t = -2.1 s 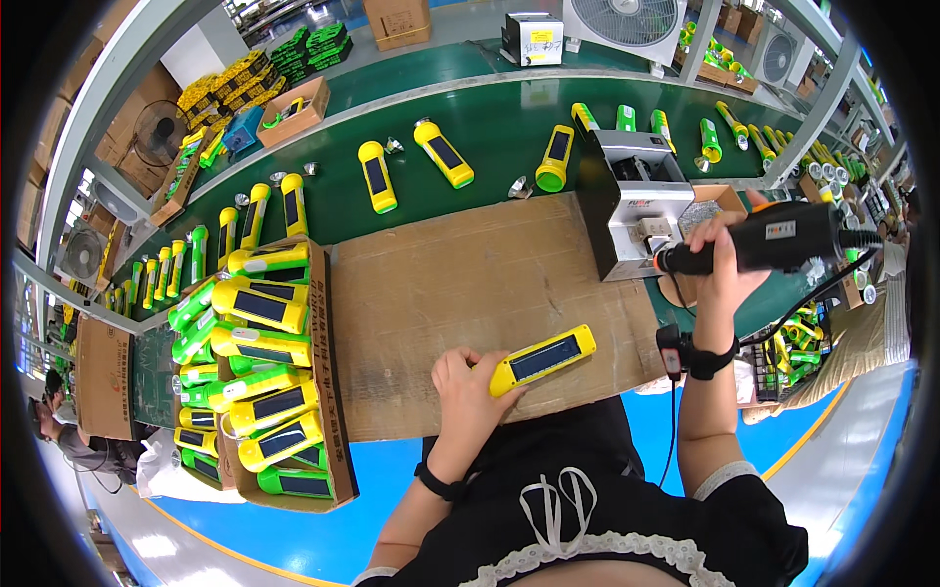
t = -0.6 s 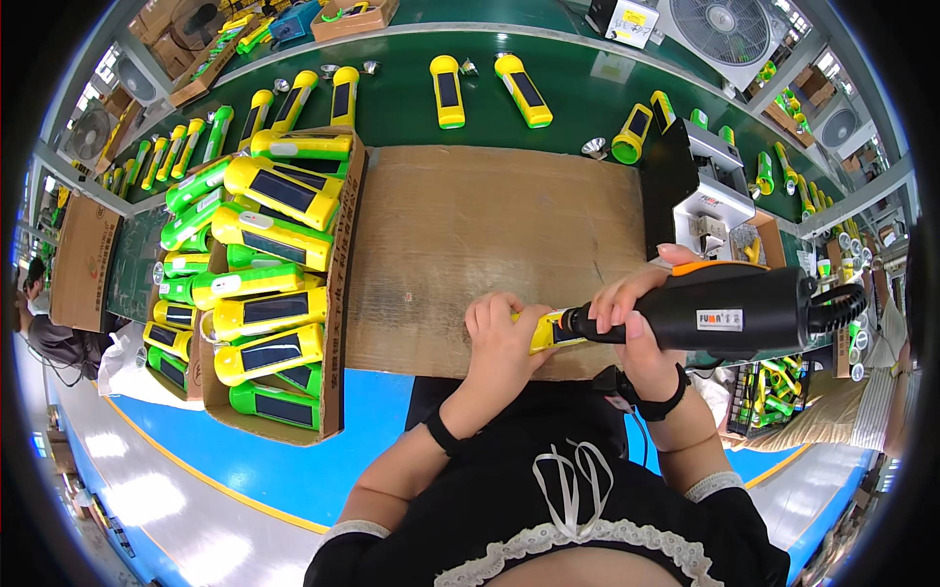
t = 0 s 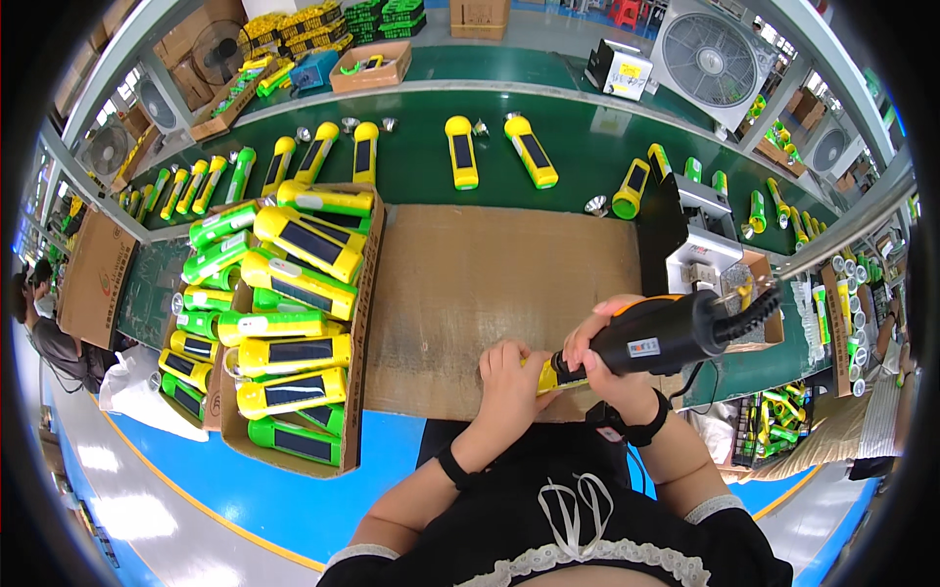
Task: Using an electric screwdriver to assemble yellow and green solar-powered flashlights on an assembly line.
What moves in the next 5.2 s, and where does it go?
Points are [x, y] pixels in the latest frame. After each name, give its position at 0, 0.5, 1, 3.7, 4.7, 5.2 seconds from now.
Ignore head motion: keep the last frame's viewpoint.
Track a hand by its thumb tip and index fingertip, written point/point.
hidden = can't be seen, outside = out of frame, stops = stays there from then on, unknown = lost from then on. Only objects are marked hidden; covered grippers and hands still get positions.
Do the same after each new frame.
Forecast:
black electric screwdriver: [649, 338] [628, 312] [792, 369] hidden hidden [766, 364]
yellow and green solar flashlight: [552, 373] [558, 369] [566, 155] [594, 163] stops
yellow and green solar flashlight: [364, 154] [364, 154] [364, 154] [258, 159] [191, 309] hidden
left hand: [555, 390]/[544, 361] [546, 388]/[540, 349] [574, 183]/[534, 177] [252, 187]/[230, 175] [200, 323]/[188, 330] [186, 292]/[171, 296]
right hand: [576, 353]/[599, 307] [567, 342]/[582, 295] [760, 357]/[780, 323] [695, 360]/[681, 318] [670, 321]/[639, 278] [736, 388]/[744, 335]

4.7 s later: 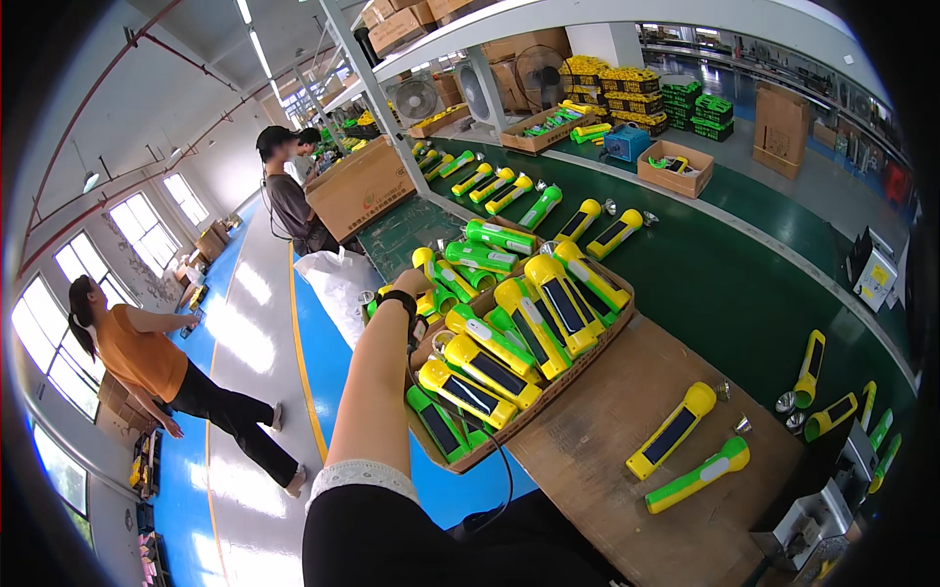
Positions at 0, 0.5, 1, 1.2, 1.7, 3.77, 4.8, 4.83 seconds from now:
yellow and green solar flashlight: [811, 367] [811, 367] [811, 367] [811, 367] [811, 367] [808, 387] [841, 389] [841, 387]
yellow and green solar flashlight: [698, 475] [698, 475] [698, 475] [707, 466] [674, 529] [720, 521] stops
left hand: [437, 289]/[423, 285] [442, 261]/[427, 254] [592, 541]/[636, 529] [657, 509]/[691, 497] [647, 565]/[683, 555] [818, 356]/[829, 364] [822, 382]/[847, 339] [822, 381]/[847, 338]

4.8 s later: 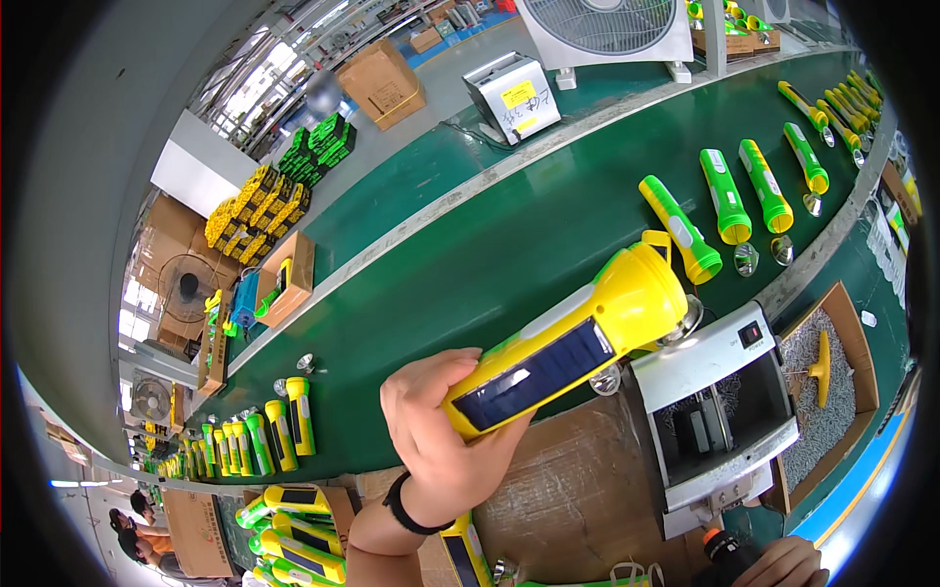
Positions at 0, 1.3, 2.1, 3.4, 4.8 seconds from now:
yellow and green solar flashlight: [566, 346] [542, 335] [542, 286] stops
yellow and green solar flashlight: [656, 247] [656, 247] [668, 275] [570, 239] [618, 279]
left hand: [522, 394]/[469, 352] [547, 381]/[431, 421] [674, 317]/[636, 310] [575, 277]/[587, 254] [553, 308]/[525, 298]

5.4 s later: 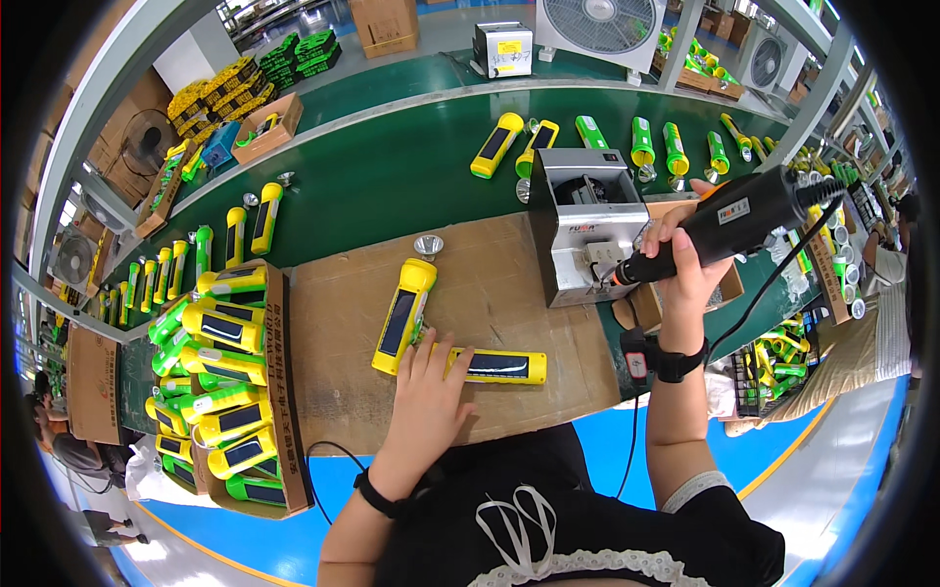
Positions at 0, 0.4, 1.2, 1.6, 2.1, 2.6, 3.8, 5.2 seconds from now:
black electric screwdriver: [726, 223] [698, 209] [658, 332] [622, 303] [727, 304] [701, 219] [635, 363] [685, 232]
yellow and green solar flashlight: [488, 365] [497, 376] [497, 384] [496, 379] [493, 377] [493, 380] [499, 377] [508, 383]
left hand: [471, 401]/[471, 351] [495, 400]/[490, 366] [508, 394]/[503, 363] [511, 401]/[504, 356] [509, 394]/[500, 359] [535, 388]/[527, 355] [544, 384]/[532, 352] [490, 405]/[476, 375]
right hand: [674, 228]/[693, 180] [642, 225]/[658, 177] [592, 341]/[626, 277] [558, 332]/[576, 285] [666, 292]/[713, 224] [653, 225]/[678, 173] [577, 372]/[606, 318] [645, 238]/[664, 186]

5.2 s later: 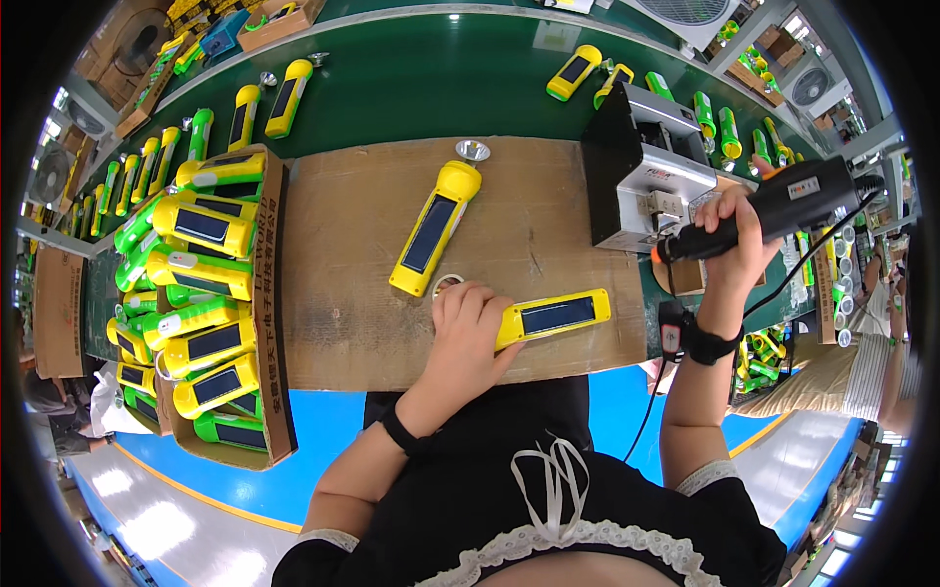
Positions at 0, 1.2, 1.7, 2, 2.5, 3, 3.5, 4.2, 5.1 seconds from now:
black electric screwdriver: [771, 208] [651, 290] [622, 260] [777, 303] [780, 206] [729, 346] [689, 370] [620, 325] [777, 325]
yellow and green solar flashlight: [540, 318] [513, 321] [523, 321] [544, 315] [546, 319] [541, 315] [539, 317] [515, 324] [562, 92]
yellow and green solar flashlight: [435, 227] [435, 227] [435, 227] [435, 227] [435, 227] [435, 227] [435, 227] [435, 227] [450, 208]
left hand: [518, 342]/[511, 304] [521, 337]/[512, 299] [528, 341]/[517, 297] [523, 341]/[513, 299] [511, 342]/[503, 300] [516, 340]/[503, 300] [516, 342]/[509, 302] [503, 345]/[500, 303] [468, 214]/[451, 163]
right hand: [738, 201]/[756, 158] [562, 296]/[599, 228] [538, 296]/[557, 229] [738, 297]/[770, 210] [738, 189]/[768, 160] [676, 344]/[716, 261] [604, 366]/[654, 289] [535, 346]/[569, 277] [739, 303]/[771, 267]

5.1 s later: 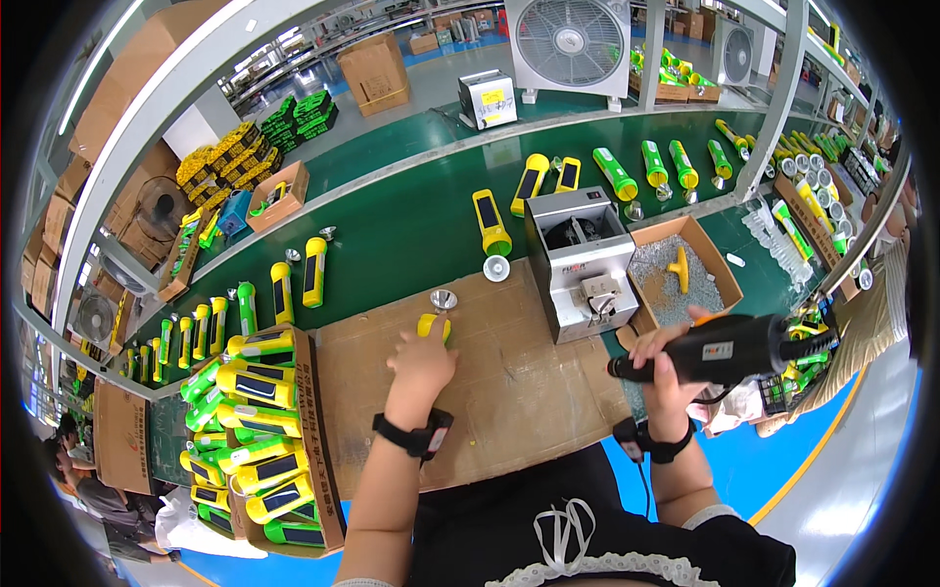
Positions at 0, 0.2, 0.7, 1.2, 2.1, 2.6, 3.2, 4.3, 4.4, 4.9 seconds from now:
black electric screwdriver: [712, 351] [716, 289] [686, 267] [648, 356] [634, 344] [641, 358] [643, 365] [680, 253] [678, 248] [665, 354]
yellow and green solar flashlight: [430, 349] [442, 403] [488, 413] [500, 415] [505, 417] [506, 421] [506, 425] [532, 392] [532, 392] [509, 416]
left hand: [452, 348]/[429, 312] [449, 395]/[437, 352] [473, 431]/[454, 399] [495, 437]/[474, 411] [498, 445]/[479, 417] [497, 448]/[489, 413] [494, 453]/[491, 419] [550, 313]/[531, 296] [550, 341]/[529, 318] [550, 422]/[535, 389]
right hand: [655, 353]/[692, 300] [662, 285]/[696, 241] [631, 294]/[647, 238] [586, 370]/[619, 307] [579, 365]/[605, 305] [595, 387]/[612, 316] [596, 393]/[614, 324] [621, 268]/[647, 218] [618, 269]/[642, 217] [616, 370]/[646, 296]

